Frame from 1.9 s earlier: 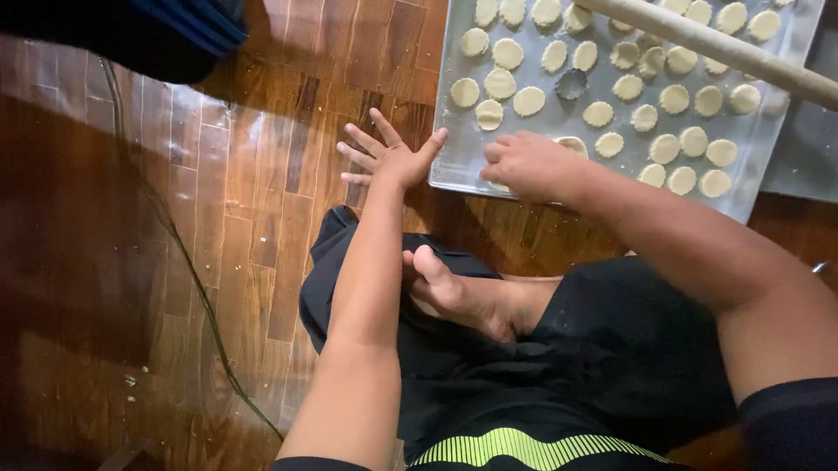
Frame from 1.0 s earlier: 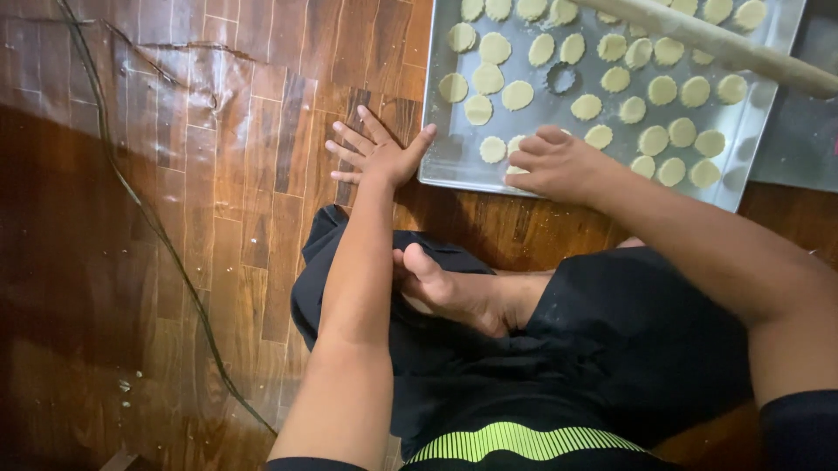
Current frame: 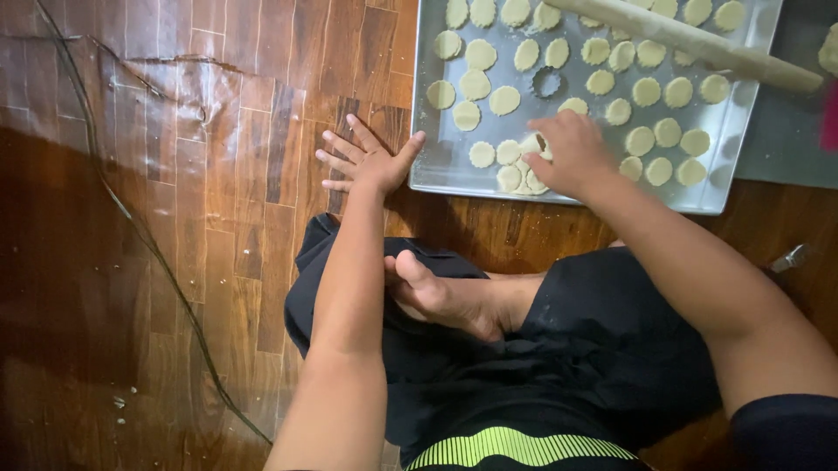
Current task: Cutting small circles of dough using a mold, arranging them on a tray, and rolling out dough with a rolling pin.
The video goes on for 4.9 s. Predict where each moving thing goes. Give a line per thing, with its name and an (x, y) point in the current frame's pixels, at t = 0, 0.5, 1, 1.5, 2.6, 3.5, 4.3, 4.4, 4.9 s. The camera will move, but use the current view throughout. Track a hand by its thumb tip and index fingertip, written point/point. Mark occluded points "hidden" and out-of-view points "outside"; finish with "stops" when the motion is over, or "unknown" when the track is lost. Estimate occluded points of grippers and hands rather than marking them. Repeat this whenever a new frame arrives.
leftover dough scrap: (536, 167) (546, 171) (526, 175) (522, 177) (558, 171) (551, 174) (553, 176) (550, 174) (582, 116)
right hand: (530, 159)/(533, 126) (560, 173)/(563, 166) (523, 167)/(526, 158) (519, 167)/(526, 162) (588, 173)/(575, 160) (564, 179)/(571, 170) (568, 186)/(569, 171) (559, 181)/(557, 173) (586, 115)/(579, 98)

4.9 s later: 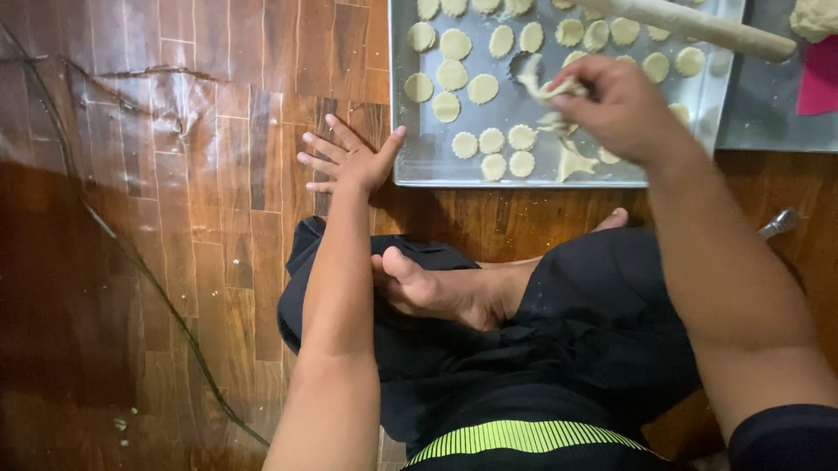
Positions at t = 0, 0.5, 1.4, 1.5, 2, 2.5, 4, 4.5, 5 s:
leftover dough scrap: (555, 105) (565, 128) (665, 143) (644, 146) (648, 155) (513, 242) (569, 277) (491, 230) (500, 234)
left hand: (400, 130)/(326, 120) (396, 122)/(320, 116) (355, 89)/(342, 75) (365, 82)/(363, 75) (358, 106)/(335, 97) (475, 174)/(538, 154) (563, 267)/(566, 222) (498, 187)/(522, 178) (501, 195)/(503, 201)
right hand: (558, 103)/(550, 88) (577, 118)/(587, 121) (742, 120)/(717, 110) (706, 116)/(688, 126) (683, 125)/(688, 126) (495, 292)/(512, 228) (636, 280)/(632, 195) unknown

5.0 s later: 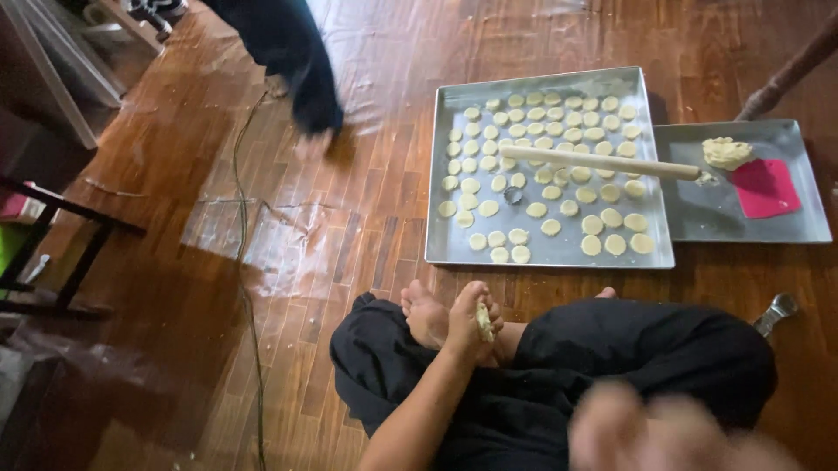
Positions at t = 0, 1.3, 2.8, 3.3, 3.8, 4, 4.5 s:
leftover dough scrap: (484, 321) (493, 302) (512, 306) (511, 315) (508, 298) (498, 301) (475, 291)
left hand: (479, 287)/(482, 293) (463, 280)/(479, 273) (506, 295)/(513, 276) (498, 291)/(516, 296) (480, 279)/(500, 288) (482, 277)/(508, 283) (477, 285)/(507, 284)

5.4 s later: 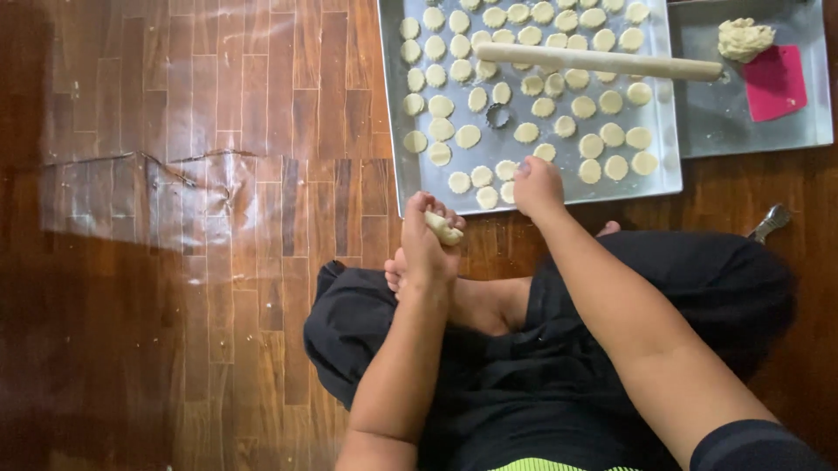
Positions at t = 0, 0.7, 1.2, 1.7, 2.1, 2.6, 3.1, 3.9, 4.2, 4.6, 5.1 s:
leftover dough scrap: (443, 228) (440, 223) (451, 233) (458, 229) (459, 233) (458, 212) (443, 209) (414, 200) (423, 198) stops
small dough circle: (507, 170) (504, 162) (508, 166) (504, 169) (510, 165) (464, 184) outside stops
left hand: (418, 190)/(426, 205) (416, 189)/(422, 194) (429, 198)/(437, 203) (440, 195)/(446, 200) (438, 197)/(444, 202) (438, 182)/(441, 187) (425, 180)/(433, 187) (389, 167)/(400, 171) (398, 167)/(409, 171) (405, 172)/(412, 176) (405, 174)/(413, 177)
right hand: (516, 172)/(524, 165) (509, 166)/(515, 161) (505, 166)/(508, 160) (499, 174)/(502, 170) (503, 162)/(507, 153) (455, 172)/(453, 165) (439, 65)/(443, 63) (496, 179)/(501, 169) (495, 180)/(499, 169) (500, 180)/(502, 166) (497, 186)/(499, 175)

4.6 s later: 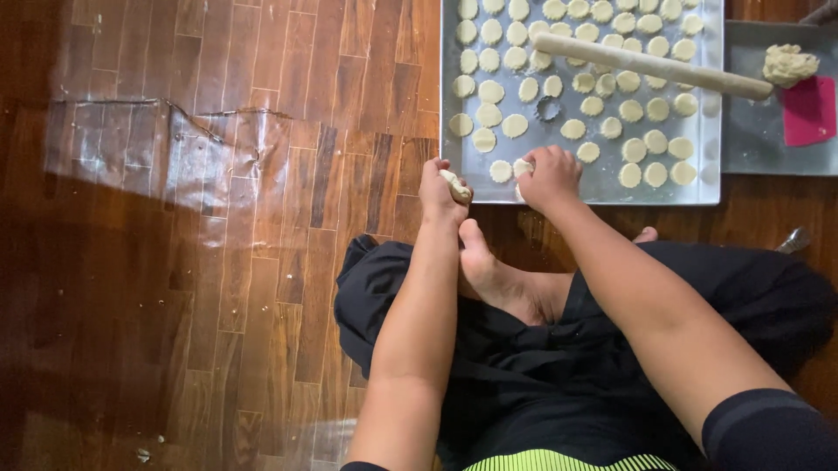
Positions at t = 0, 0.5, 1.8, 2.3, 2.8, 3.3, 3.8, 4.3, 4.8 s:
leftover dough scrap: (456, 186) (455, 185) (466, 188) (476, 185) (468, 164) stops
small dough circle: (522, 167) (520, 170) (526, 156) (492, 144) (475, 73) (501, 11) outside outside outside
left hand: (438, 156)/(444, 161) (438, 158)/(445, 163) (457, 158)/(459, 167) (477, 142)/(475, 155) (456, 127)/(465, 137) (450, 130)/(464, 134) (460, 130)/(469, 135) stops
right hand: (526, 175)/(528, 161) (523, 180)/(525, 170) (528, 155)/(529, 143) (498, 142)/(497, 133) (481, 69)/(477, 66) outside outside outside outside

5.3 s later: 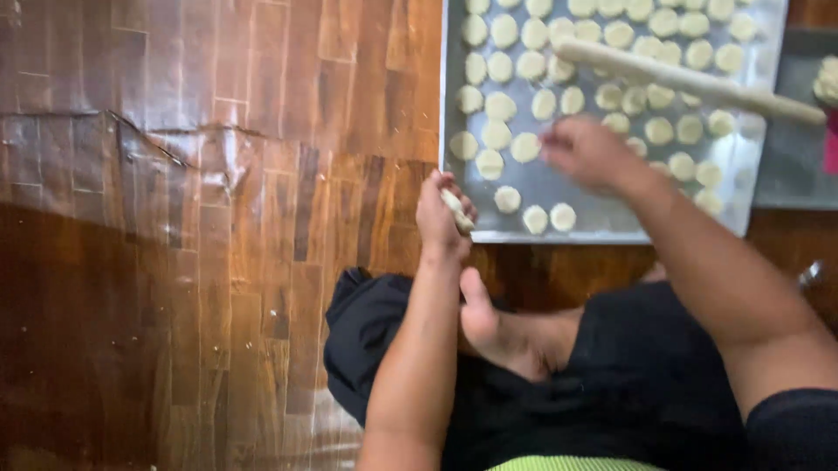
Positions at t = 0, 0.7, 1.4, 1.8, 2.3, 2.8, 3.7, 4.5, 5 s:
leftover dough scrap: (457, 211) (452, 225) (460, 221) (459, 224) (459, 223) (459, 229) (460, 215) (455, 207) (459, 207)
small dough circle: (507, 199) (507, 199) (510, 197) (507, 201) (507, 206) (506, 207) (520, 140) outside hidden
left hand: (437, 170)/(447, 181) (441, 192)/(443, 197) (446, 193)/(449, 196) (440, 190)/(448, 193) (441, 190)/(447, 193) (441, 193)/(448, 197) (445, 182)/(446, 184) (436, 179)/(444, 183) (438, 182)/(445, 185)
right hand: (549, 147)/(557, 148) (502, 220)/(522, 199) (503, 220)/(519, 206) (505, 216)/(513, 209) (512, 218)/(512, 214) (503, 226)/(508, 212) (520, 140)/(519, 137) outside outside

